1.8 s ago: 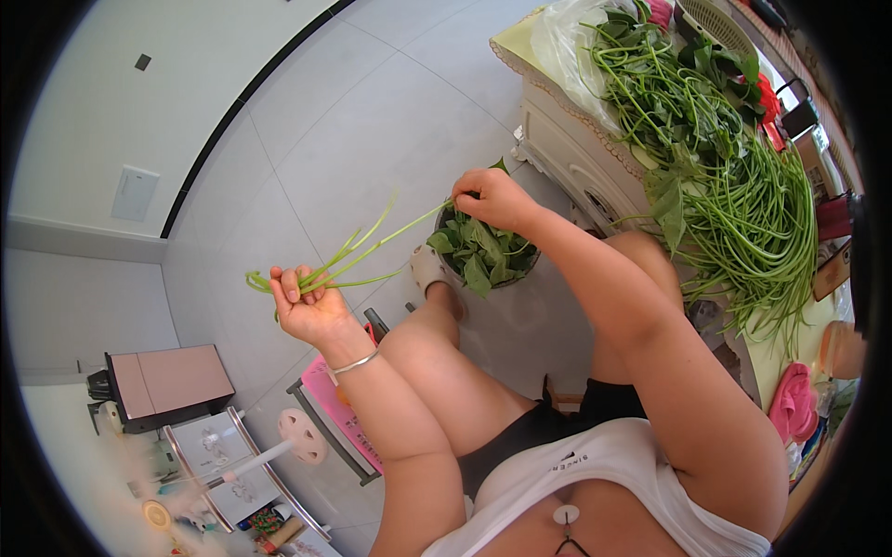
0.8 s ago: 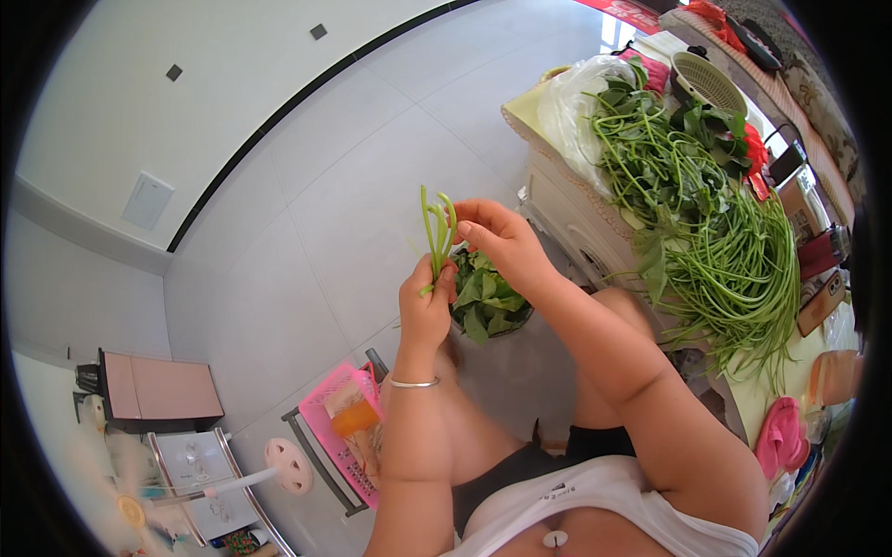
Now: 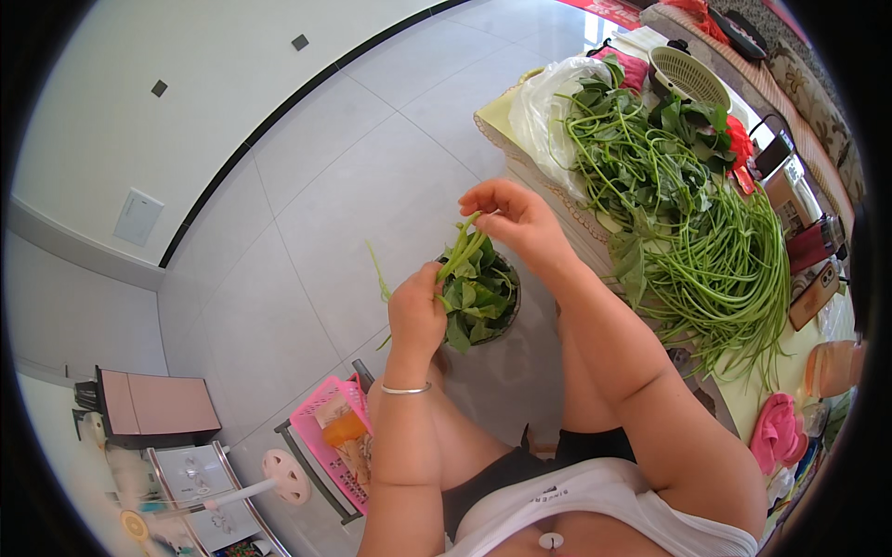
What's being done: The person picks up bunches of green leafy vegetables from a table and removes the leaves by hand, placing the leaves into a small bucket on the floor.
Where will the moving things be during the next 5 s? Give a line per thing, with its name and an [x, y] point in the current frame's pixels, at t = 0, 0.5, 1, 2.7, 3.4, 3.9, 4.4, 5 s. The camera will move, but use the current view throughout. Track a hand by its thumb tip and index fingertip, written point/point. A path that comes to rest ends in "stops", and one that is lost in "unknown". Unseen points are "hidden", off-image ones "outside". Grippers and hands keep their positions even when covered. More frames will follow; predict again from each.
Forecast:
bunch of green stems: [454, 258] [448, 263] [420, 264] [780, 247] [766, 253] hidden hidden hidden
green vegetable stems: hidden hidden hidden hidden hidden hidden [657, 135] [746, 66]
left hand: [435, 282]/[440, 271] [427, 298]/[438, 273] [417, 281]/[421, 277] [398, 259]/[427, 246] [441, 257]/[449, 252] [451, 258]/[453, 253] [459, 256]/[460, 252] [464, 260]/[464, 254]
right hand: [480, 220]/[471, 209] [473, 230]/[465, 219] [478, 210]/[476, 208] [773, 219]/[763, 241] [759, 251]/[780, 253] [693, 158]/[694, 158] [646, 137]/[660, 137] [739, 23]/[737, 34]

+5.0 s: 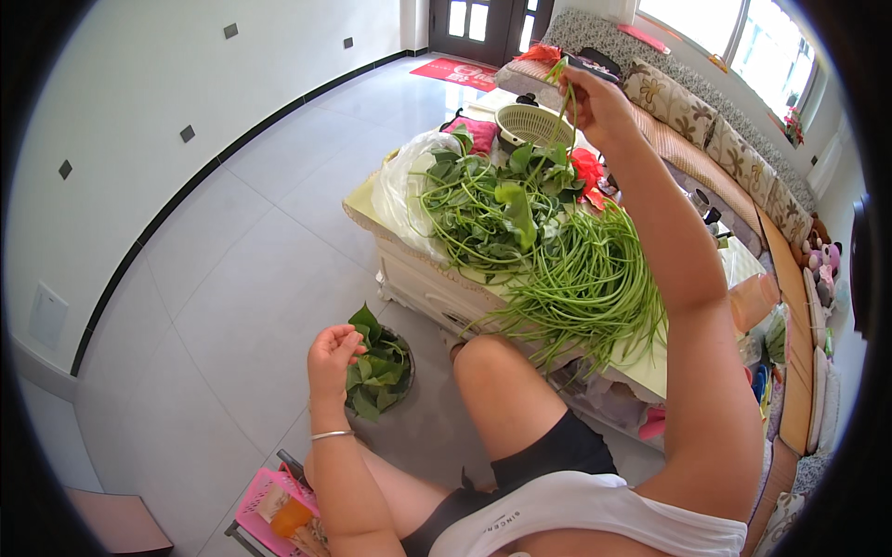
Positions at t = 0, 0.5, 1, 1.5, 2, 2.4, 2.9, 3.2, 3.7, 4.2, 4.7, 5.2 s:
green vegetable stems: [571, 104] [368, 169] [309, 339] [289, 349] [281, 351] [283, 350] [256, 360] [254, 379] [257, 377] [289, 348] [305, 355] [307, 347]
long leafy green stalk: hidden hidden hidden hidden hidden hidden hidden hidden hidden hidden [467, 168] [504, 115]
left hand: [353, 333]/[352, 329] [329, 329]/[333, 323] [310, 339]/[323, 332] [260, 346]/[267, 341] [253, 352]/[262, 346] [282, 344]/[288, 337] [227, 369]/[235, 359] [226, 382]/[233, 373] [234, 370]/[242, 364] [275, 340]/[280, 331] [288, 331]/[300, 318] [289, 325]/[307, 317]
right hand: [565, 69]/[562, 80] [374, 185]/[375, 195] [337, 348]/[335, 348] [349, 332]/[342, 334] [343, 341]/[344, 346] [341, 325]/[341, 332] [335, 355]/[327, 355] [340, 335]/[337, 336] [356, 347]/[358, 336] [449, 184]/[451, 179] [468, 173]/[472, 171] [494, 85]/[490, 84]

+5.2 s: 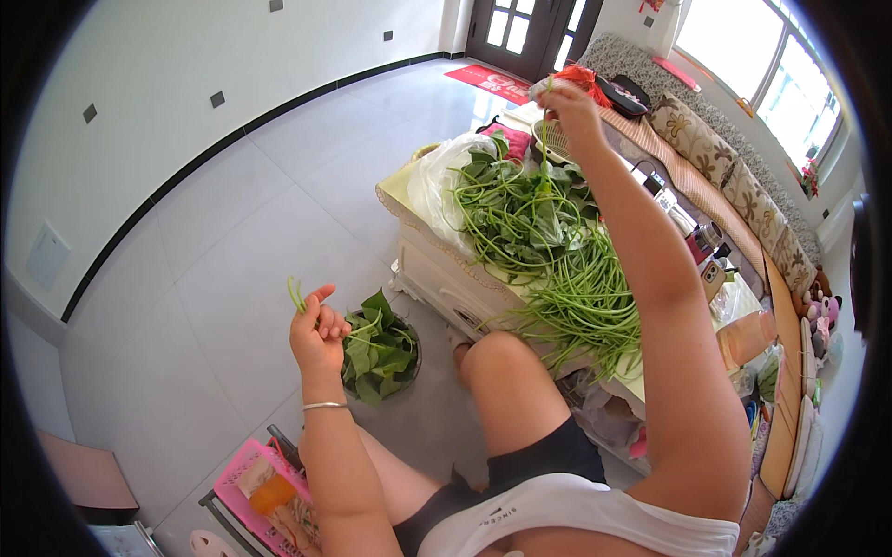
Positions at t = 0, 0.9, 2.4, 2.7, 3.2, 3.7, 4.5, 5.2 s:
green vegetable stems: [323, 320] [339, 319] [302, 334] [297, 333] [299, 335] [302, 338] [307, 339] [320, 338]
long leafy green stalk: [545, 125] [359, 215] hidden hidden hidden hidden hidden hidden
thin leafy green sprig: hidden hidden hidden hidden [405, 311] [403, 323] [401, 338] [318, 270]
left hand: [308, 296]/[328, 290] [334, 292]/[344, 270] [280, 310]/[289, 314] [283, 308]/[290, 315] [288, 308]/[295, 308] [291, 314]/[299, 313] [295, 321]/[304, 318] [314, 309]/[320, 307]
right hand: [540, 96]/[536, 95] [342, 217]/[340, 219] [435, 259]/[427, 262] [397, 299]/[390, 291] [409, 288]/[401, 284] [420, 325]/[407, 330] [423, 346]/[417, 344] [343, 264]/[334, 253]

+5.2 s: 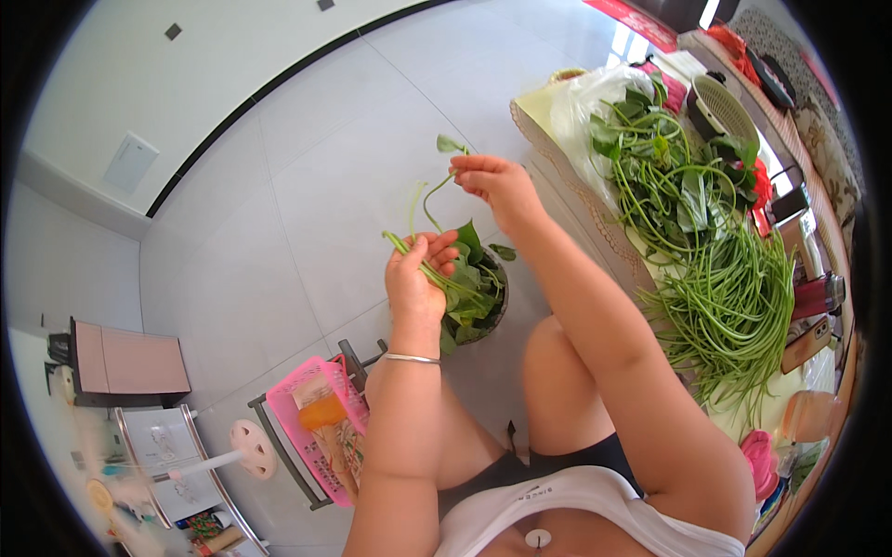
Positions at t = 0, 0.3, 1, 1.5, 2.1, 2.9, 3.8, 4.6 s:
green vegetable stems: [422, 267] [404, 260] [385, 256] [404, 259] [381, 303] [391, 294] [406, 279] [416, 262]
thin leafy green sprig: [435, 188] [423, 234] hidden hidden hidden hidden hidden hidden
left hand: [423, 233]/[430, 231] [391, 230]/[404, 216] [386, 237]/[400, 234] [411, 241]/[421, 241] [362, 278]/[382, 290] [364, 265]/[381, 275] [379, 239]/[393, 238] [392, 224]/[412, 217]
right hand: [466, 185]/[457, 171] [449, 246]/[437, 228] [451, 267]/[445, 260] [457, 251]/[454, 252] [438, 258]/[434, 256] [461, 214]/[458, 215] [473, 234]/[482, 222] [741, 163]/[742, 164]

